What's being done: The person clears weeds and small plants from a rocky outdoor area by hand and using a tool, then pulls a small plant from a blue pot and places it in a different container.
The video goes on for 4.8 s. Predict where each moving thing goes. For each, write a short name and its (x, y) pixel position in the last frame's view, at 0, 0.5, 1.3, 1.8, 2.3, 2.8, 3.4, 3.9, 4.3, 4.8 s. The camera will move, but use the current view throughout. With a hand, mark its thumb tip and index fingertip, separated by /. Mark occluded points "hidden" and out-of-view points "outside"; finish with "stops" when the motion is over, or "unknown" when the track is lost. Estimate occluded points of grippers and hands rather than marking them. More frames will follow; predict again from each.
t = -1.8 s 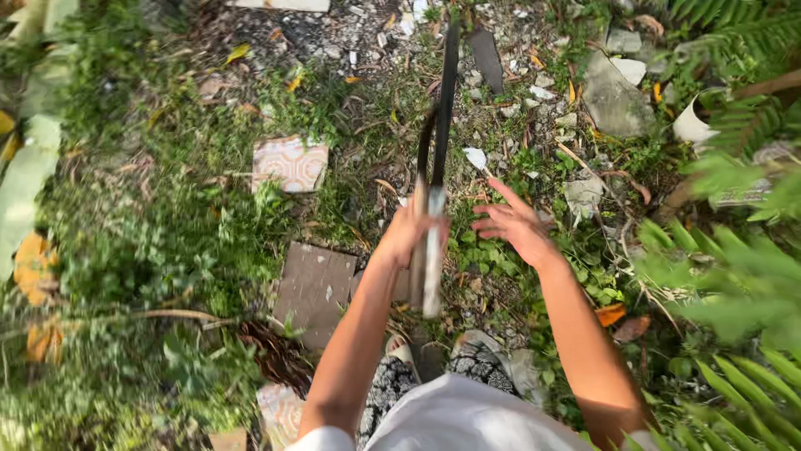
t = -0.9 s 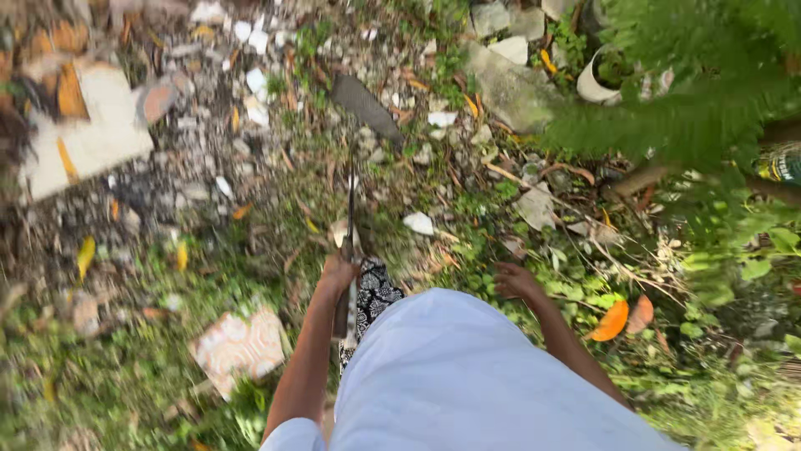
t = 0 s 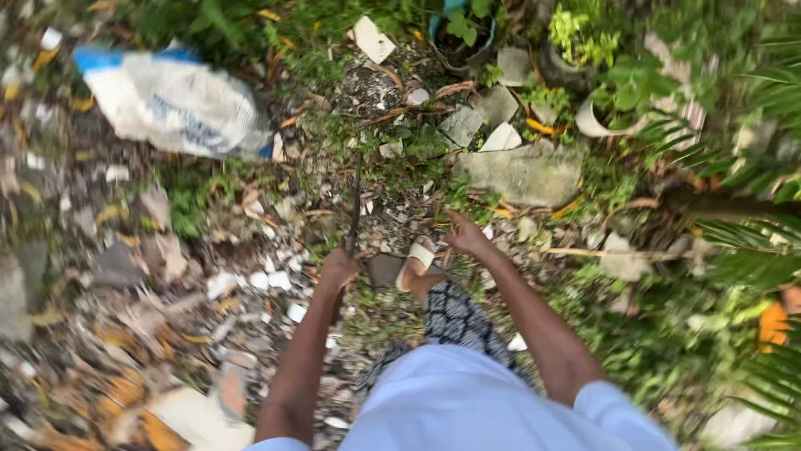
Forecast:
machete with white handle: (353, 232) (331, 182) (325, 167) (295, 142) (300, 145) (305, 158) (372, 136) stops
large bunch of leafy weeds: hidden (454, 162) (454, 162) (444, 151) (392, 151) (463, 139) (446, 154) (427, 151) (433, 145) (432, 128)
left hand: (360, 258)/(351, 253) (333, 207)/(322, 194) (328, 181)/(321, 175) (308, 165)/(289, 148) (312, 169)/(295, 160) (337, 169)/(324, 161) (374, 127)/(373, 122) (429, 107)/(436, 93) (442, 96)/(454, 87) (449, 93)/(445, 98)
right hand: (447, 230)/(452, 204) (434, 206)/(433, 184) (411, 136)/(411, 107) (418, 124)/(417, 123) (411, 128)/(405, 128) (449, 121)/(451, 100) (447, 122)/(451, 126) (433, 100)/(442, 106) (449, 97)/(454, 99) (466, 76)/(467, 77)

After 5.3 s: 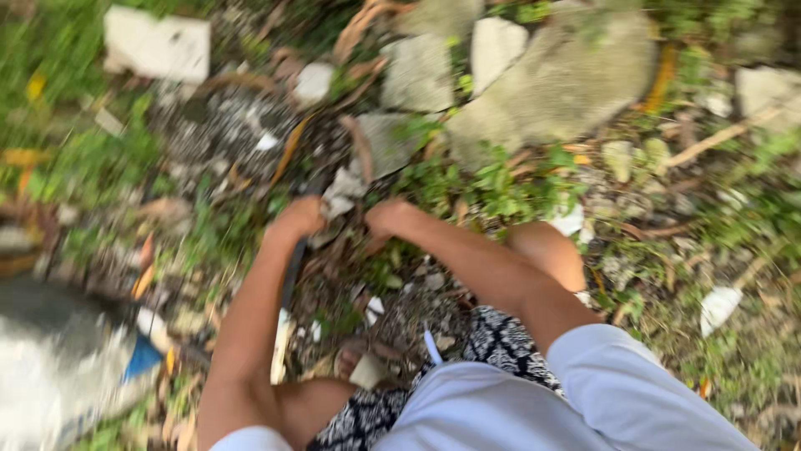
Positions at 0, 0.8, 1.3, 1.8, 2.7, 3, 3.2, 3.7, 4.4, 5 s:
machete with white handle: (289, 286) (289, 286) (294, 293) (272, 302) (249, 298) (257, 294) (272, 287) (278, 271) (339, 226) (280, 305)
large bunch of leafy weeds: (394, 251) (380, 260) (355, 269) (464, 195) (369, 163) (443, 97) (487, 77) (673, 128) hidden hidden
left hand: (322, 224)/(325, 213) (240, 261)/(237, 259) (292, 333)/(278, 324) (271, 334)/(262, 322) (256, 324)/(257, 320) (262, 318)/(259, 311) (273, 312)/(270, 304) (278, 301)/(276, 296) (333, 210)/(334, 208) (259, 326)/(268, 310)
right hand: (375, 246)/(391, 232) (379, 229)/(384, 229) (349, 243)/(333, 215) (417, 211)/(423, 182) (379, 145)/(394, 149) (451, 93)/(451, 95) (495, 85)/(496, 81) (685, 148)/(687, 137) (359, 195)/(359, 203) (376, 169)/(377, 168)

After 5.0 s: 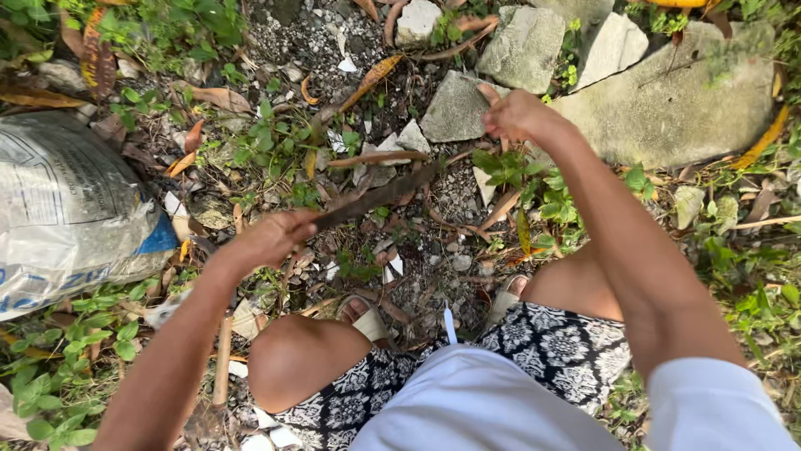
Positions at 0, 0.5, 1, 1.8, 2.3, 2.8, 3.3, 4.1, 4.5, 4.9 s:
machete with white handle: (335, 217) (366, 203) (343, 222) (385, 209) (434, 210) (479, 203) (481, 202) (466, 195) stops
small weed sprig: (503, 169) (512, 194) (516, 214) (635, 168) hidden hidden hidden hidden hidden hidden
leafy green weed clump: (561, 200) (561, 200) (561, 200) (561, 200) (561, 200) (616, 197) outside hidden hidden hidden
thin leafy weed stem: hidden hidden hidden hidden hidden hidden (615, 217) (597, 212) (572, 213) (626, 226)
left hand: (314, 228)/(322, 216) (358, 212)/(365, 199) (333, 228)/(339, 214) (381, 214)/(390, 201) (431, 214)/(438, 203) (468, 207)/(474, 194) (471, 206)/(476, 195) (478, 186)/(489, 178) (480, 186)/(489, 174) (473, 186)/(486, 174)
right hand: (483, 120)/(480, 120) (504, 175)/(517, 158) (506, 179)/(512, 182) (629, 183)/(640, 175) (545, 195)/(563, 173) (591, 195)/(590, 189) (799, 208)/outside (561, 211)/(573, 195) (555, 228)/(555, 226) (604, 227)/(592, 236)

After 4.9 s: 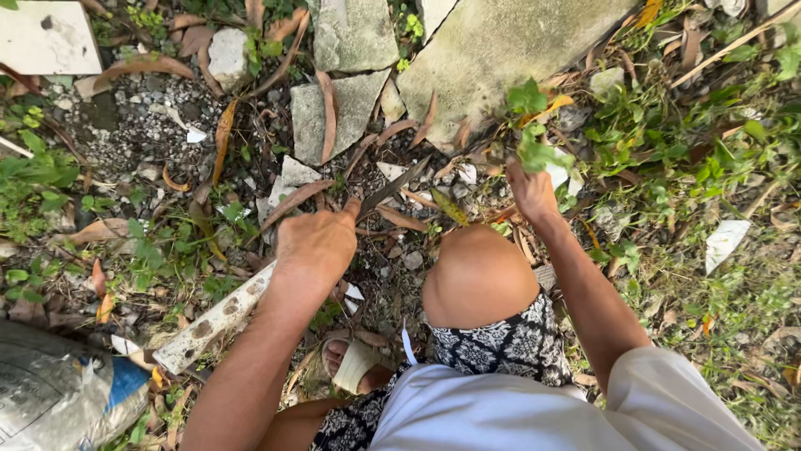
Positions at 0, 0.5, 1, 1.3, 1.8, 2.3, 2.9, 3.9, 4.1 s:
machete with white handle: (330, 231) (339, 228) (371, 224) (374, 224) (359, 218) (280, 254) (250, 255) (277, 212) (276, 221)
thin leafy weed stem: (534, 153) (534, 137) (525, 135) (653, 156) hidden hidden hidden hidden hidden
broad-leaved weed: (527, 100) (527, 100) (527, 100) (527, 100) (527, 100) (539, 112) (660, 144) hidden hidden
left hand: (335, 224)/(350, 198) (351, 225)/(365, 205) (377, 226)/(379, 223) (381, 219)/(389, 202) (357, 228)/(365, 207) (290, 267)/(286, 240) (256, 261)/(249, 238) (238, 226)/(235, 213) (217, 238)/(211, 206)
right hand: (515, 164)/(511, 177) (523, 150)/(517, 165) (516, 150)/(513, 166) (638, 124)/(622, 140) (554, 108)/(541, 103) (529, 111)/(526, 115) (644, 160)/(644, 148) (283, 237)/(288, 230) (287, 242)/(282, 236)

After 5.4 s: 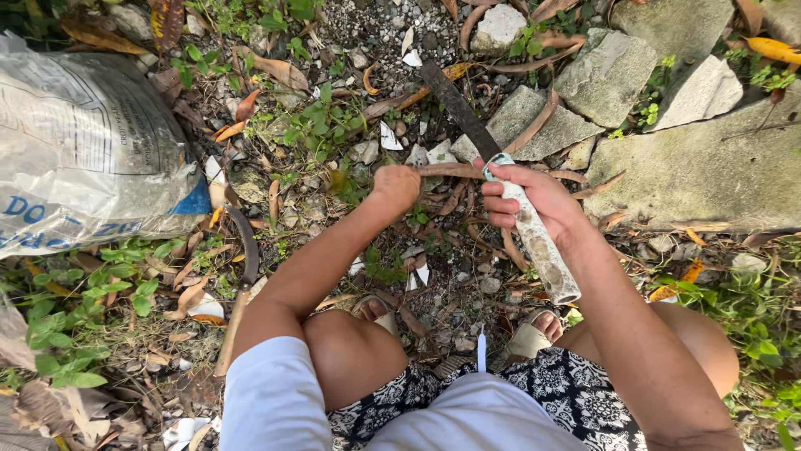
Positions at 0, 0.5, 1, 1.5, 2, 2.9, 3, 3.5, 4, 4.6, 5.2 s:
machete with white handle: (498, 165) (496, 165) (496, 163) (503, 163) (493, 167) (492, 164) (493, 162) (494, 165) (489, 165) (490, 168) (514, 159)
handful of small weeds: (323, 125) (323, 125) (323, 125) (323, 125) (325, 135) (372, 203) (367, 191) (345, 141) (359, 186) (341, 168) (360, 209)
left hand: (403, 181)/(401, 178) (393, 166)/(395, 155) (380, 166)/(379, 159) (398, 178)/(392, 174) (337, 126)/(330, 125) (423, 253)/(394, 231) (421, 240)/(410, 224) (370, 142)/(380, 126) (421, 203)/(435, 200) (368, 165)/(366, 151) (362, 210)/(360, 207)
right hand: (496, 168)/(476, 164) (496, 168)/(476, 165) (495, 166)/(475, 162) (497, 171)/(476, 164) (489, 174)/(470, 166) (487, 172)/(469, 165) (488, 170)/(470, 163) (489, 171)/(471, 164) (484, 171)/(467, 165) (482, 178)/(469, 171) (509, 168)/(489, 155)

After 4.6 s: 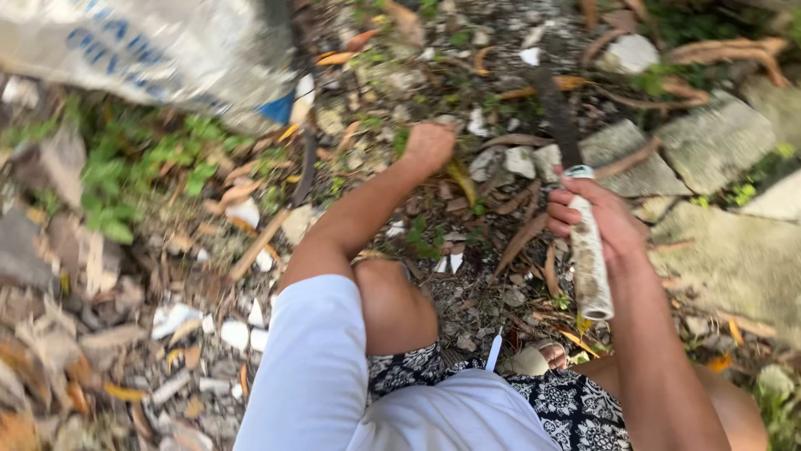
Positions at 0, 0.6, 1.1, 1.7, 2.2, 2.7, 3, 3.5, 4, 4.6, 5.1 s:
machete with white handle: (577, 173) (614, 167) (642, 158) (691, 151) (774, 168) outside outside (798, 166) (800, 160) outside outside
handful of small weeds: (407, 140) (420, 183) (386, 133) hidden hidden hidden hidden hidden hidden hidden hidden
handful of dry leaves: hidden hidden hidden (565, 79) (708, 40) outside outside outside (780, 121) (687, 185) (720, 204)
left hand: (440, 143)/(442, 130) (424, 181)/(422, 178) (241, 291)/(238, 289) (391, 145)/(395, 138) (536, 74)/(543, 51) (688, 44)/(705, 10) (682, 43)/(696, 20) (666, 83)/(678, 61) (621, 149)/(626, 128) (573, 191)/(578, 182) (619, 216)/(630, 205)
right hand: (566, 180)/(553, 171) (607, 173)/(588, 157) (632, 167)/(609, 146) (686, 161)/(657, 142) (759, 179)/(751, 182) (790, 185)/(780, 185) (800, 181)/(787, 183) (788, 171)/(773, 177) (790, 173)/(780, 162) outside outside

